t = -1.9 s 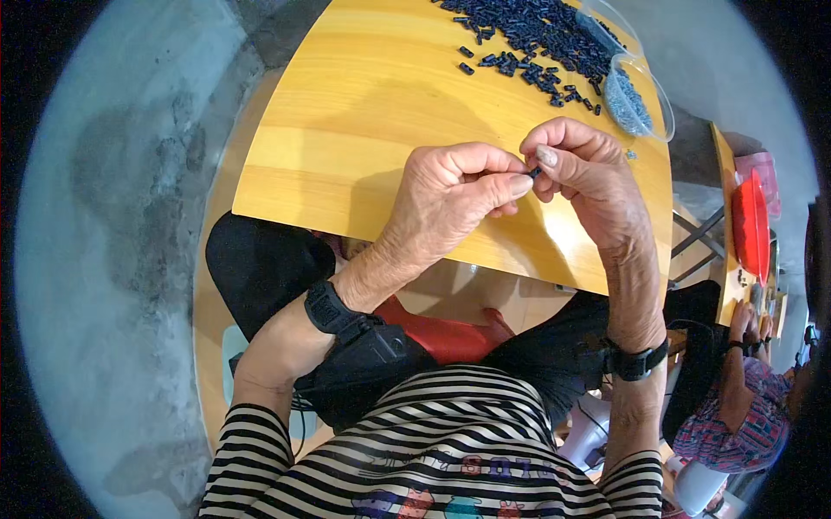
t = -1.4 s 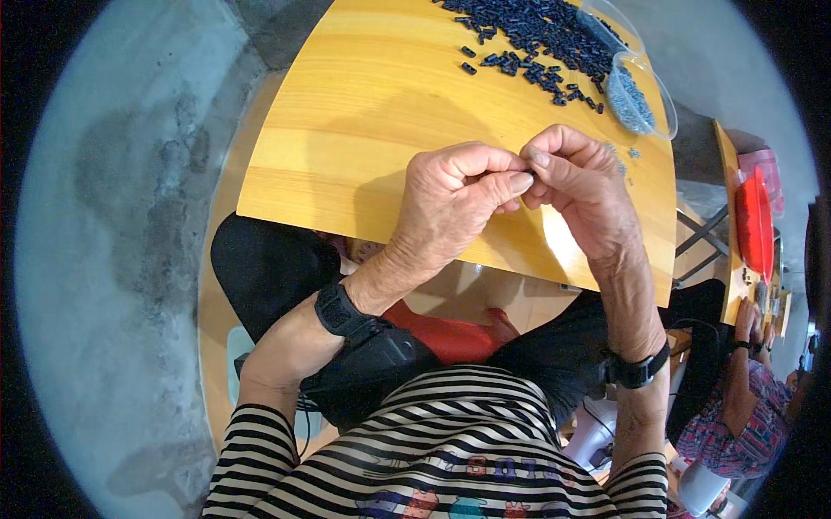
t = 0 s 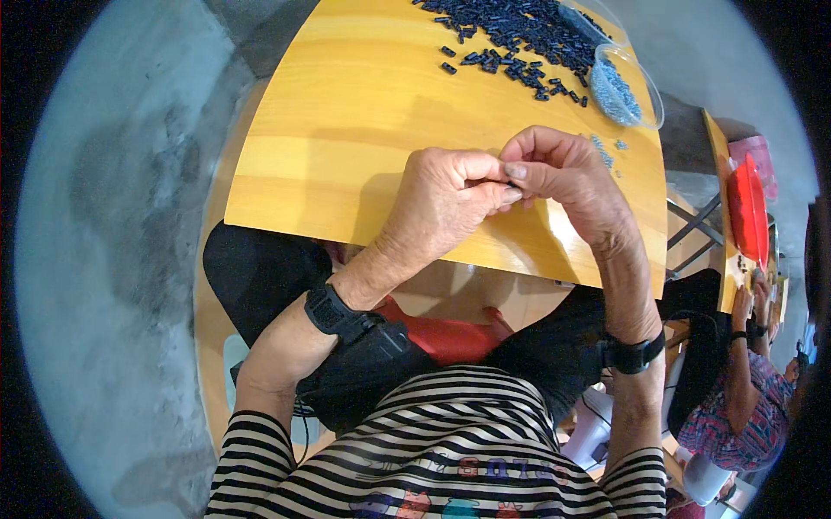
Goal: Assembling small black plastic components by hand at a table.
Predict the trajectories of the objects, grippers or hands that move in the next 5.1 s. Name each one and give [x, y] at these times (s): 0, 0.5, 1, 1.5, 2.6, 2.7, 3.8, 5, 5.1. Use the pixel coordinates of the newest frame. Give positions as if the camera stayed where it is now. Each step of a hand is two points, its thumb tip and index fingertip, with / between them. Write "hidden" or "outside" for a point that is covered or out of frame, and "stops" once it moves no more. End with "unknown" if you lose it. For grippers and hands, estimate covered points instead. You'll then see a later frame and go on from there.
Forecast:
left hand: [513, 194]/[515, 189] [529, 196]/[533, 185] [518, 192]/[520, 189] [524, 193]/[518, 189] [519, 202]/[520, 194] [519, 203]/[519, 196] [512, 198]/[495, 187] [478, 109]/[479, 97] [463, 97]/[464, 85]
right hand: [511, 167]/[508, 167] [535, 184]/[538, 180] [530, 187]/[532, 183] [530, 184]/[533, 180] [538, 111]/[485, 98] [532, 115]/[481, 99] [480, 150]/[460, 98] [695, 245]/[683, 238] [690, 243]/[679, 238]

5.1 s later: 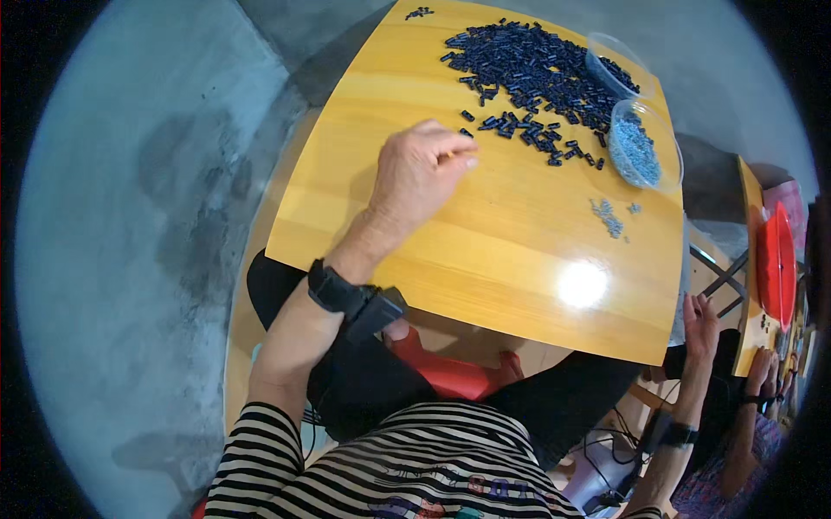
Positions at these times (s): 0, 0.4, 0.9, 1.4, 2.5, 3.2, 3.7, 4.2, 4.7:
black plastic sleeve: [466, 134] [483, 157] [503, 188] [522, 218] [522, 223] [528, 231] [523, 249] [519, 247] [514, 249]
small black plastic plug: hidden hidden hidden hidden [556, 221] [543, 248] [529, 248] [544, 233] [557, 219]
left hand: [470, 166]/[472, 154] [471, 131]/[467, 122] [477, 138]/[473, 133] [518, 219]/[520, 210] [518, 230]/[523, 224] [516, 222]/[529, 214] [522, 242]/[531, 237] [511, 245]/[514, 238] [510, 248]/[518, 244]
right hand: [709, 301]/[699, 295] [701, 297]/[702, 287] [684, 313]/[690, 296] [613, 300]/[623, 280] [563, 226]/[567, 225] [546, 257]/[551, 242] [540, 254]/[541, 248] [567, 227]/[568, 222] [599, 224]/[600, 213]

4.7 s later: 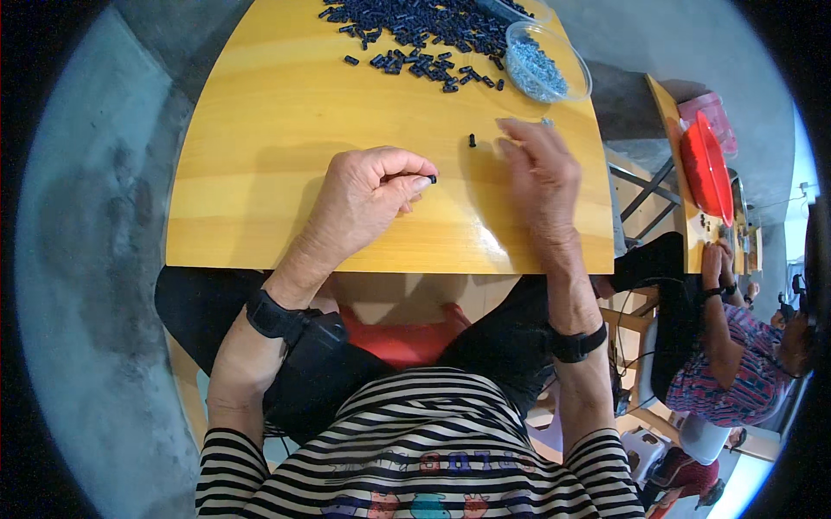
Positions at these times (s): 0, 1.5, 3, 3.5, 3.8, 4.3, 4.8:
black plastic sleeve: [431, 179] [464, 190] hidden [452, 173] hidden hidden hidden
left hand: [426, 181]/[434, 177] [459, 195]/[463, 190] unknown
right hand: [518, 143]/[518, 131] [478, 188]/[468, 160] [472, 187]/[466, 167] [466, 182]/[463, 165] [466, 175]/[467, 170] [460, 170]/[463, 166] [455, 192]/[455, 184]

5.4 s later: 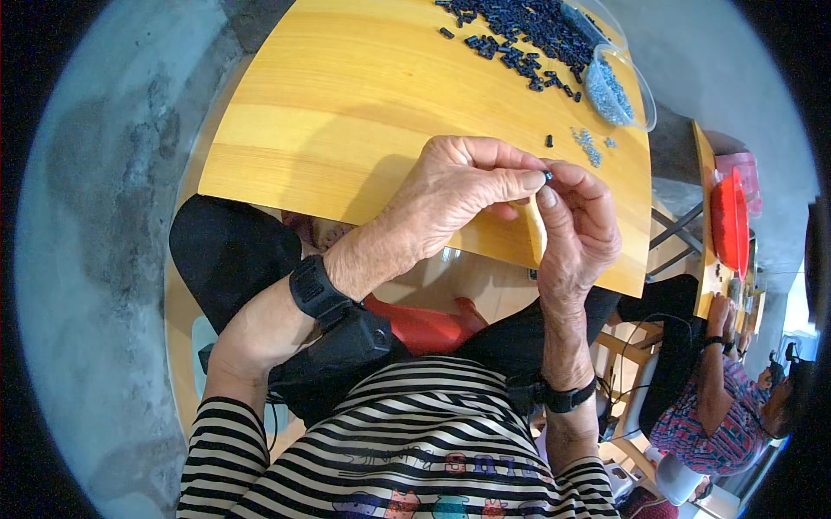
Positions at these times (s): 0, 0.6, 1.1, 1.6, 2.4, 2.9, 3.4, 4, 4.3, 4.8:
black plastic sleeve: [547, 175] [536, 176] [529, 182] [524, 176] [531, 183] [531, 192] [533, 201] [534, 205] [532, 202] [520, 175]
tiny light blue insert: [548, 175] hidden hidden hidden [533, 181] [533, 190] [535, 197] [538, 205] [532, 193] [523, 175]
left hand: [537, 179]/[538, 173] [534, 186]/[531, 178] [529, 192]/[528, 183] [522, 182]/[522, 177] [525, 186]/[533, 184] [522, 198]/[531, 189] [524, 204]/[531, 192] [523, 210]/[530, 196] [521, 208]/[528, 196] [515, 187]/[518, 177]
right hand: [539, 191]/[554, 168] [536, 190]/[546, 174] [539, 193]/[544, 178] [534, 203]/[530, 180] [543, 191]/[538, 162] [539, 198]/[534, 169] [539, 205]/[536, 175] [540, 204]/[533, 180] [536, 201]/[531, 177] [574, 153]/[570, 144]

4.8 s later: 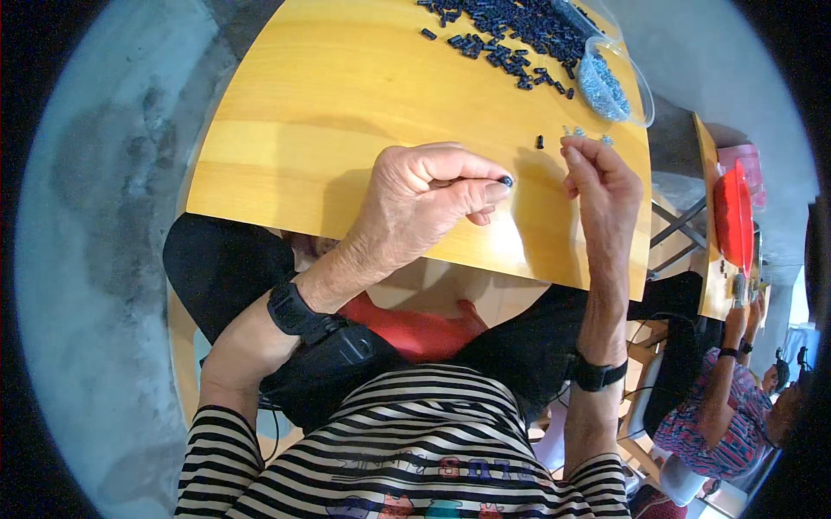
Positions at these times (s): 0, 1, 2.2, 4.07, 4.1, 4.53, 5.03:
small black plastic plug: [540, 141] [547, 164] [503, 171] [512, 165] [512, 165] [504, 175] [504, 163]
left hand: [500, 195]/[504, 184] [495, 184]/[498, 178] [495, 187]/[496, 181] [498, 182]/[497, 178] [498, 182]/[497, 179] [495, 189]/[495, 184] [489, 167]/[495, 168]
right hand: [566, 155]/[563, 145] [557, 160]/[549, 150] [505, 168]/[508, 158] [527, 138]/[504, 141] [527, 138]/[504, 142] [504, 155]/[490, 158] [508, 136]/[488, 139]

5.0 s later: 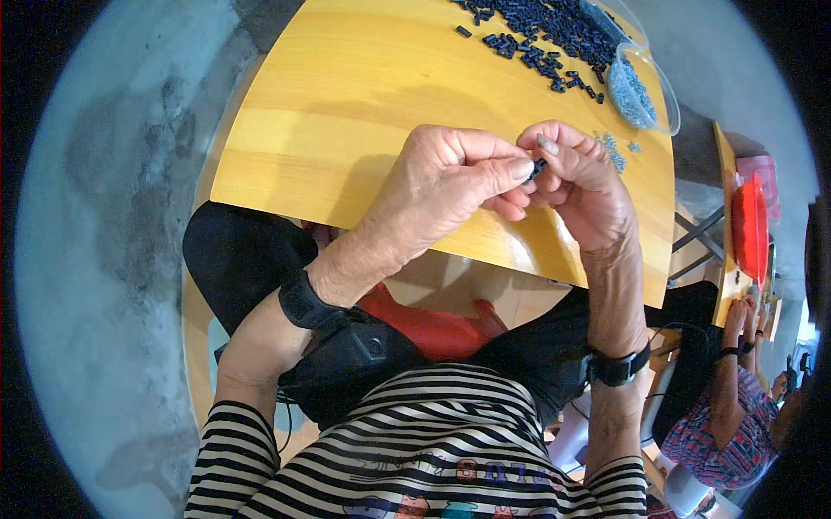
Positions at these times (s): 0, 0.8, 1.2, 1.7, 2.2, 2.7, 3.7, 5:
black plastic sleeve: [534, 173] [525, 168] [518, 163] [512, 165] [506, 167] [500, 169] hidden hidden
small black plastic plug: [540, 165] hidden hidden hidden hidden [507, 166] hidden hidden
left hand: [526, 168]/[530, 169] [523, 179]/[520, 171] [513, 173]/[513, 163] [504, 171]/[503, 156] [503, 174]/[495, 161] [501, 176]/[495, 167] [499, 178]/[485, 161] [482, 173]/[468, 163]
right hand: [545, 138]/[524, 140] [530, 143]/[517, 142] [519, 144]/[511, 145] [505, 154]/[503, 155] [504, 155]/[501, 151] [570, 40]/[508, 52] [467, 137]/[422, 60] [419, 138]/[411, 66]

